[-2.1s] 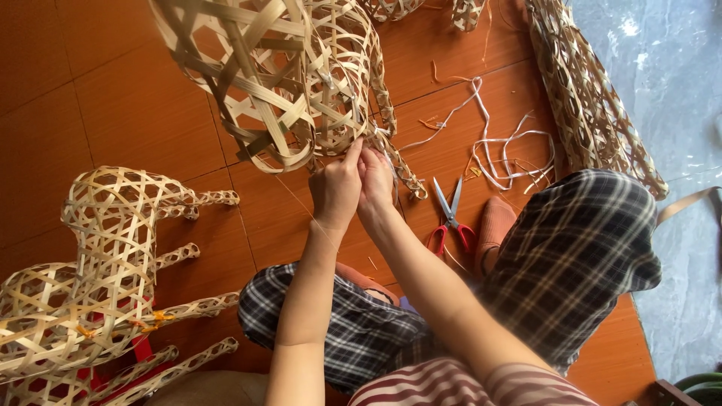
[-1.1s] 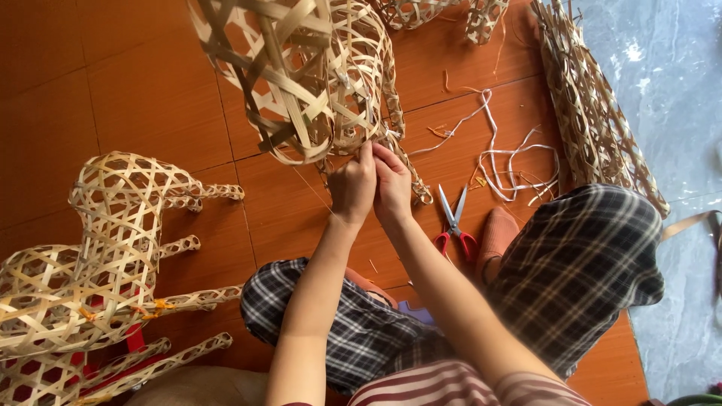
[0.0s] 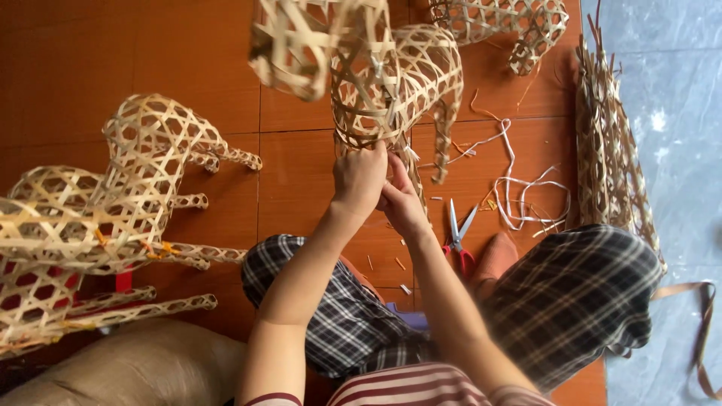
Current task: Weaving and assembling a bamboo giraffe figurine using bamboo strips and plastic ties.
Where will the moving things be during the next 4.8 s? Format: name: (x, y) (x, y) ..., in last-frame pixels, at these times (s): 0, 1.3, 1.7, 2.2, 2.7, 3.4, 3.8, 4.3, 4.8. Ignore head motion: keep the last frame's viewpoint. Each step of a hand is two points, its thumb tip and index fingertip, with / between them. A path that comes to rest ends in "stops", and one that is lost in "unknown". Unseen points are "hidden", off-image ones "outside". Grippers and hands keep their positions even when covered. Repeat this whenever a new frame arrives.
woven bamboo giraffe figurine: (381, 99) (346, 131) (361, 136) (371, 137) (361, 137) (356, 116) (343, 123) (352, 131) (344, 125)
white plastic tie: hidden hidden (424, 250) (435, 250) (433, 245) (413, 242) (374, 179) (386, 176) (393, 190)
left hand: (381, 154)/(372, 155) (362, 148)/(359, 157) (367, 150)/(371, 161) (367, 150)/(367, 159) (384, 148)/(384, 158) (389, 143)/(388, 138) (374, 137)/(383, 138) (382, 141)/(386, 134) (380, 129)/(385, 136)
right hand: (379, 177)/(383, 149) (355, 194)/(364, 157) (407, 175)/(409, 159) (417, 171)/(422, 165) (410, 167)/(418, 162) (377, 167)/(378, 166) (377, 145)/(371, 128) (393, 139)/(398, 138) (391, 148)/(394, 139)

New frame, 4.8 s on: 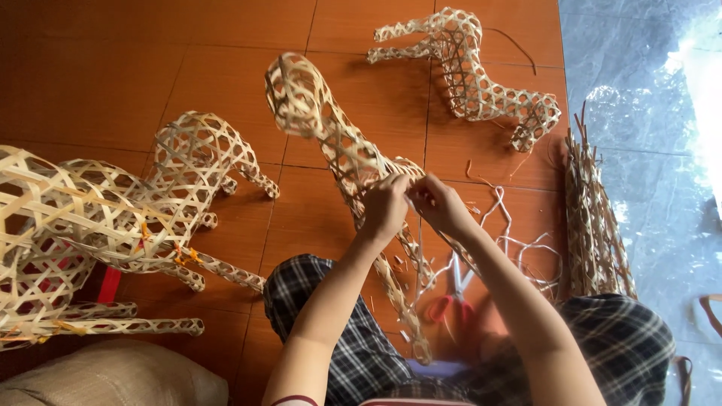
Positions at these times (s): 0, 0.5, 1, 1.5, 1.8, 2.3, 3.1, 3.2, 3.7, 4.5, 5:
woven bamboo giraffe figurine: (370, 173) (407, 155) (421, 161) (420, 159) (432, 171) (425, 169) (398, 177) stops
white plastic tie: (406, 239) (404, 227) (411, 233) (395, 245) (389, 278) (384, 245) (402, 237) (402, 240) (412, 221) (411, 202) (417, 207)
left hand: (401, 182)/(405, 188) (412, 176)/(415, 177) (423, 191)/(417, 199) (428, 218)/(429, 219) (422, 252)/(424, 249) (409, 203)/(409, 205) (410, 198)/(411, 194) (410, 197)/(410, 193) (412, 198)/(415, 200) (400, 196)/(408, 182) (416, 203)/(409, 205)
right hand: (411, 200)/(415, 193) (421, 177)/(421, 175) (441, 180)/(450, 179) (448, 188)/(447, 192) (454, 240)/(455, 236) (444, 238)/(445, 232) (418, 203)/(416, 192) (411, 212)/(418, 183) (428, 198)/(423, 193) (413, 207)/(414, 204) (422, 196)/(420, 196)

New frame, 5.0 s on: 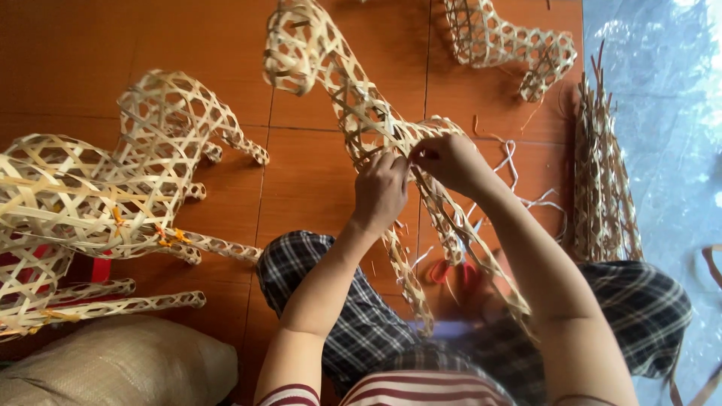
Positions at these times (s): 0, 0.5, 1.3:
woven bamboo giraffe figurine: (386, 135) (385, 139) (418, 100)
white plastic tie: (411, 169) (411, 218) (401, 158)
right hand: (415, 157)/(413, 157) (407, 187)/(408, 189) (402, 184)/(410, 166)

